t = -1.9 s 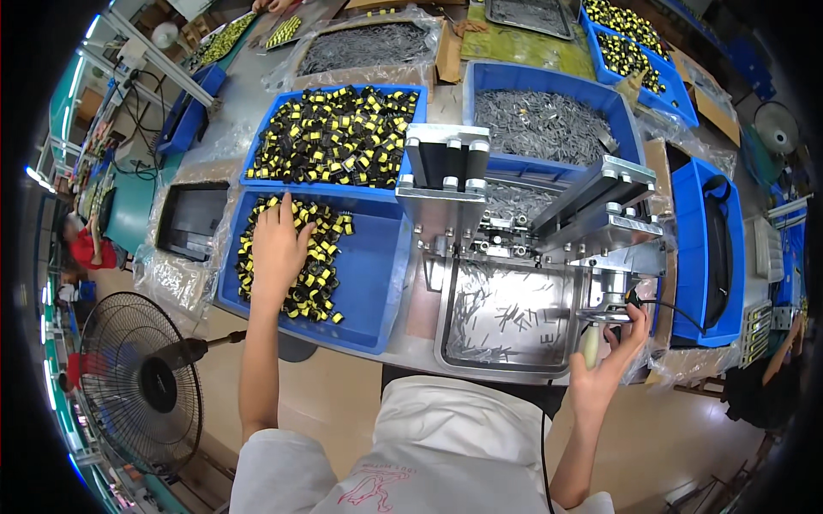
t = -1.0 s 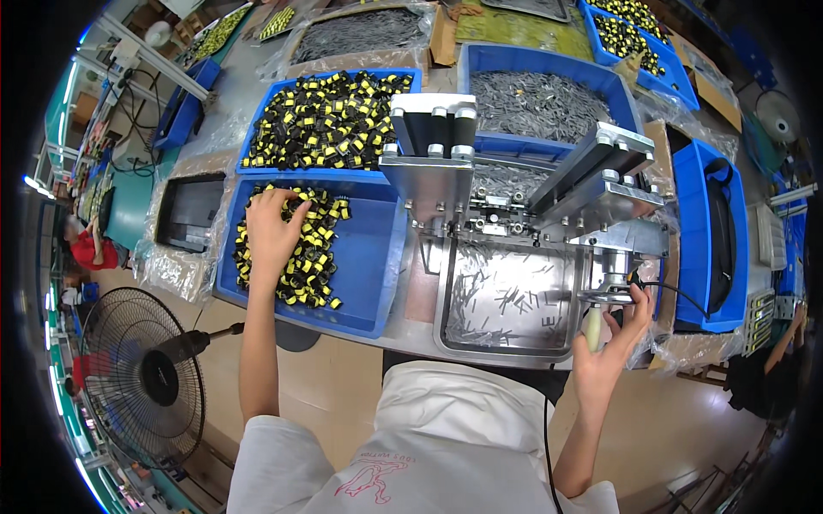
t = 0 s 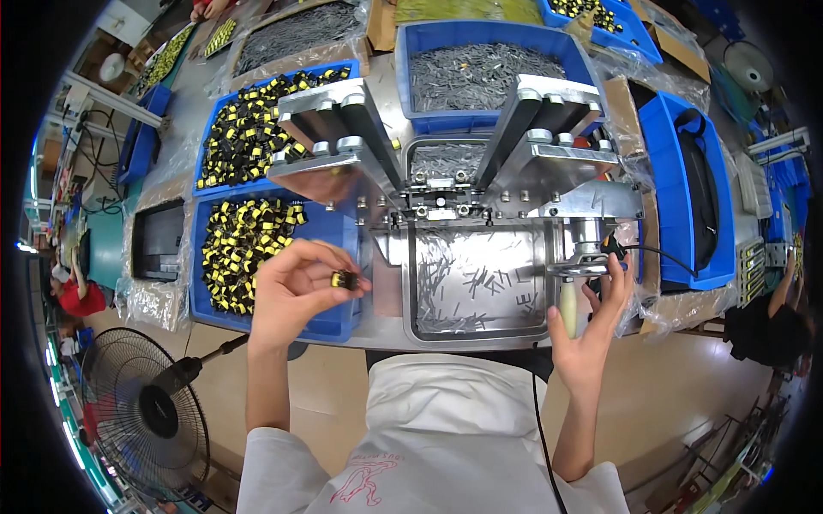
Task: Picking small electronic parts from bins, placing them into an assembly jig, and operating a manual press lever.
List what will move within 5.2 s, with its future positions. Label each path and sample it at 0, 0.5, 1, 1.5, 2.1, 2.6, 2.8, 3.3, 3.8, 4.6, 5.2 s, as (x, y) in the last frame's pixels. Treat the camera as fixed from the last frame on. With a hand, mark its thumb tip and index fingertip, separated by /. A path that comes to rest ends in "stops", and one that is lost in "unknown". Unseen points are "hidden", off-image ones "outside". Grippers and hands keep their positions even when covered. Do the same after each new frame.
small yellow and black transformer: (343, 279) (419, 284) (428, 262) (444, 200) (444, 198) (448, 195) (443, 196) (448, 197) (448, 197) hidden hidden
left hand: (348, 297)/(340, 265) (415, 296)/(421, 274) (422, 274)/(420, 246) (434, 215)/(435, 204) (432, 215)/(435, 206) (433, 215)/(436, 205) (431, 215)/(434, 204) stops
right hand: (558, 308)/(615, 255) (552, 343)/(608, 298) (544, 351)/(590, 314) (533, 364)/(548, 345) (588, 338)/(589, 335) (561, 335)/(563, 337) (581, 341)/(581, 344) (581, 331)/(583, 335) (559, 330)/(571, 338) (555, 333)/(564, 343) (579, 322)/(586, 333)

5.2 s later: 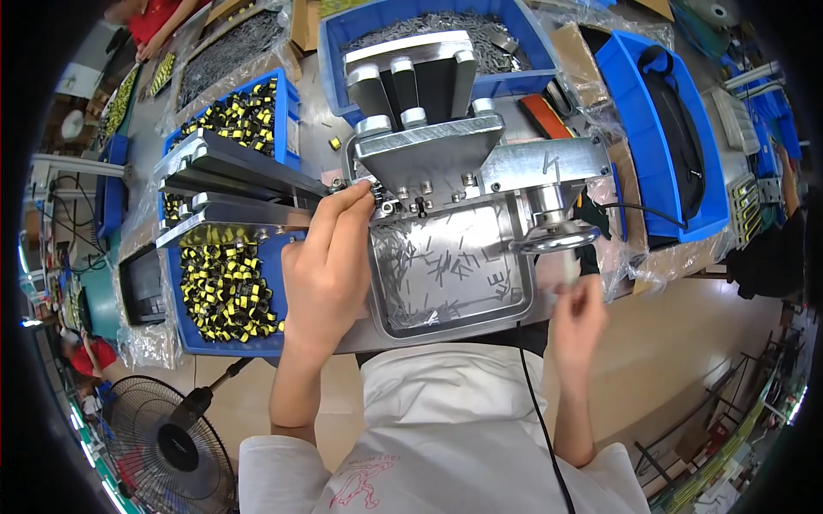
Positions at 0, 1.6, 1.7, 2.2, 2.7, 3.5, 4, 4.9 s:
metal handwheel with cream crank handle: (557, 239) (558, 241) (558, 240) (556, 243) (558, 243) (566, 251) (563, 256) (565, 270)
left hand: (360, 216)/(364, 206) (355, 223)/(364, 205) (360, 223)/(364, 202) (367, 229)/(372, 212) (390, 241)/(386, 232) (421, 265)/(416, 291) (415, 268)/(410, 273) (337, 318)/(357, 284)
right hand: (559, 291)/(568, 303) (569, 269)/(573, 270) (578, 246)/(575, 248) (564, 229)/(549, 237) (567, 229)/(553, 241) (564, 242)/(553, 246) (558, 243)/(546, 252) (561, 267)/(552, 276)

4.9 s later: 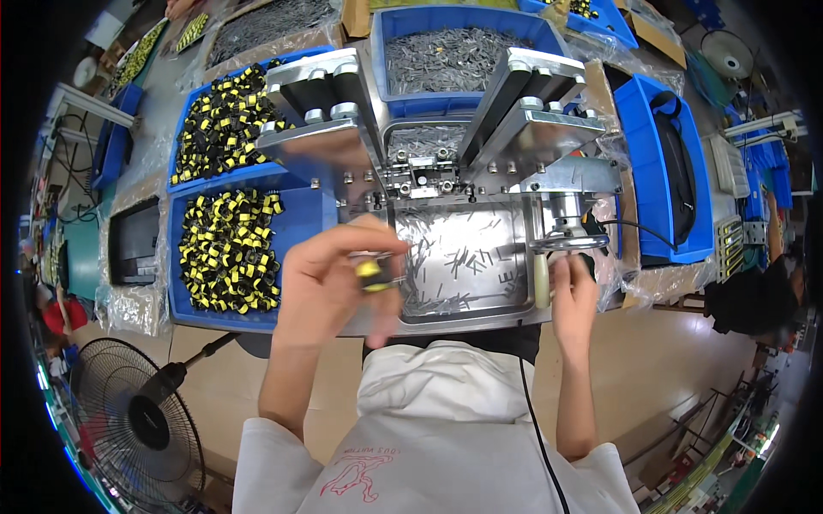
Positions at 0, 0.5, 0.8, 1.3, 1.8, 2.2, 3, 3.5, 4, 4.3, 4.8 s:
small yellow and black transformer: (373, 274) (302, 318) (307, 279) (189, 146) hidden hidden hidden hidden hidden hidden hidden
small yellow and black transformer: hidden hidden hidden hidden hidden hidden hidden (308, 251) (398, 297) (429, 273) hidden
left hand: (375, 256)/(395, 229) (256, 338)/(319, 287) (297, 291)/(301, 252) (204, 149)/(190, 138) (260, 218)/(260, 197) (286, 233)/(285, 222) (284, 231)/(282, 220) (304, 268)/(301, 229) (391, 308)/(395, 278) (415, 291)/(429, 261) (428, 217)/(435, 192)
right hand: (558, 261)/(549, 269) (442, 240)/(418, 189) (442, 234)/(425, 179) (465, 271)/(457, 258) (569, 297)/(571, 263) (552, 287)/(562, 240) (551, 292)/(598, 238) (550, 291)/(606, 237) (554, 308)/(615, 261) (559, 327)/(586, 302) (546, 322)/(558, 321)

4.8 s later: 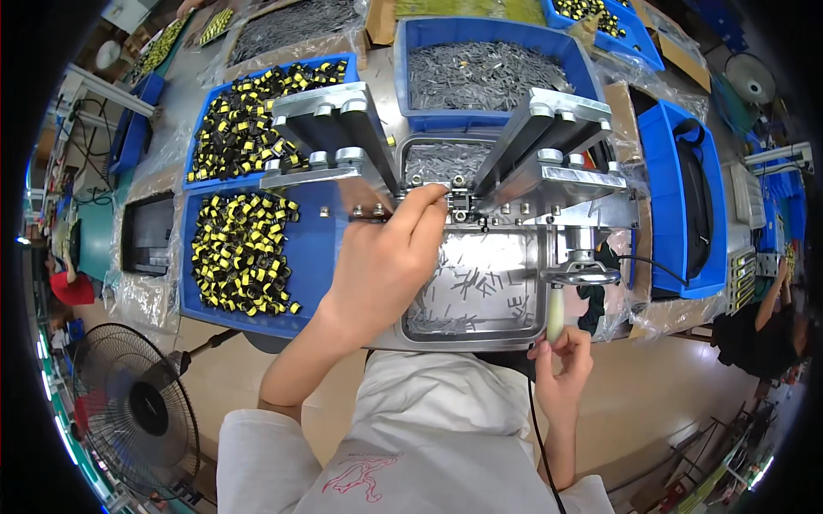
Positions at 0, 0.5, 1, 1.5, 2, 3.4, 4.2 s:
left hand: (428, 230)/(435, 206) (422, 227)/(433, 206) (422, 215)/(434, 199) (423, 213)/(433, 203) (427, 210)/(432, 205) (428, 214)/(435, 207) (420, 216)/(436, 204)
right hand: (543, 342)/(554, 343) (584, 338)/(591, 343) (571, 342)/(579, 339) (579, 330)/(586, 331) (554, 337)/(562, 337) (553, 327)/(560, 335) (550, 334)/(556, 341)

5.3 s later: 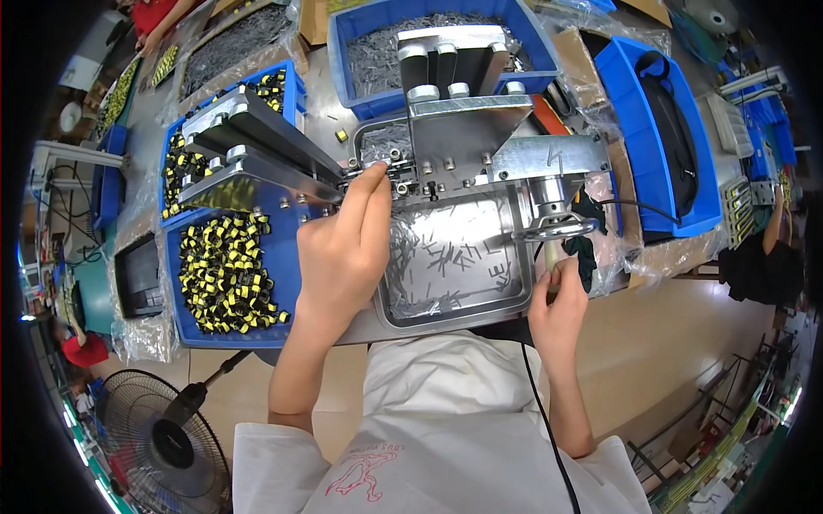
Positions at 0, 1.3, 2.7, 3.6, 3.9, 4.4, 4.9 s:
metal handwheel with cream crank handle: (558, 229) (577, 242) (567, 238) (562, 241) stops
left hand: (369, 204)/(379, 179) (437, 231)/(410, 270) (379, 220)/(390, 168) (418, 246)/(419, 190) (422, 245)/(430, 192) (420, 245)/(432, 193) (421, 240)/(427, 178)
right hand: (545, 277)/(554, 279) (572, 229)/(551, 240) (550, 257)/(545, 254) (540, 256)/(547, 226) (556, 252)/(533, 236) (557, 254)/(543, 231) (557, 253)/(545, 229)

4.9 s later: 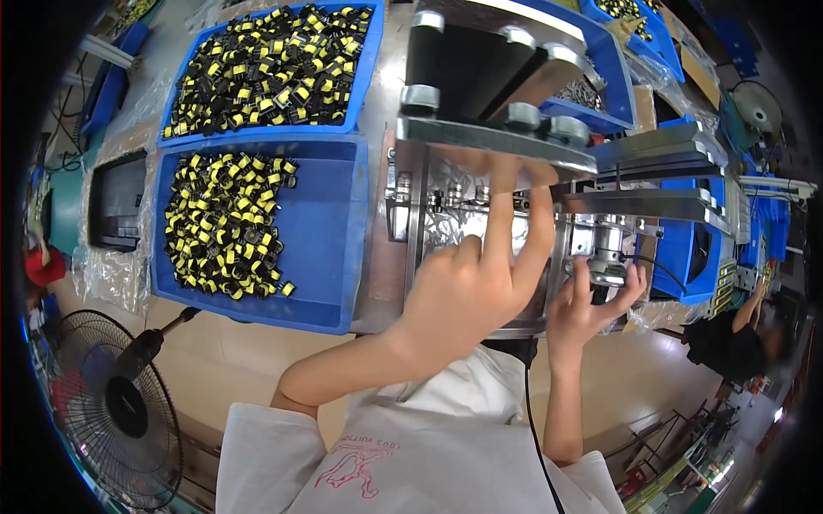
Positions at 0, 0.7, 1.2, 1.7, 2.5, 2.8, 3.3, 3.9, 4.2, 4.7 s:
small yellow and black transformer: hidden (538, 265) (412, 267) (396, 293) hidden hidden hidden hidden hidden hidden
small yellow and black transformer: hidden hidden hidden hidden hidden hidden hidden (231, 228) (290, 243) (504, 196)
left hand: (493, 236)/(531, 179) (503, 265)/(553, 221) (407, 292)/(402, 244) (394, 314)/(384, 272) (176, 81)/(171, 67) (194, 65)/(191, 50) (222, 171)/(217, 158) (233, 235)/(228, 217) (288, 258)/(286, 232) (478, 219)/(492, 202)
right hand: (582, 280)/(587, 257) (565, 291)/(629, 260) (567, 291)/(639, 256) (564, 304)/(568, 293) (523, 311)/(540, 285) (531, 310)/(543, 293) (550, 318)/(562, 304) (544, 316)/(549, 309) (530, 324)/(533, 318) (551, 350)/(569, 347)

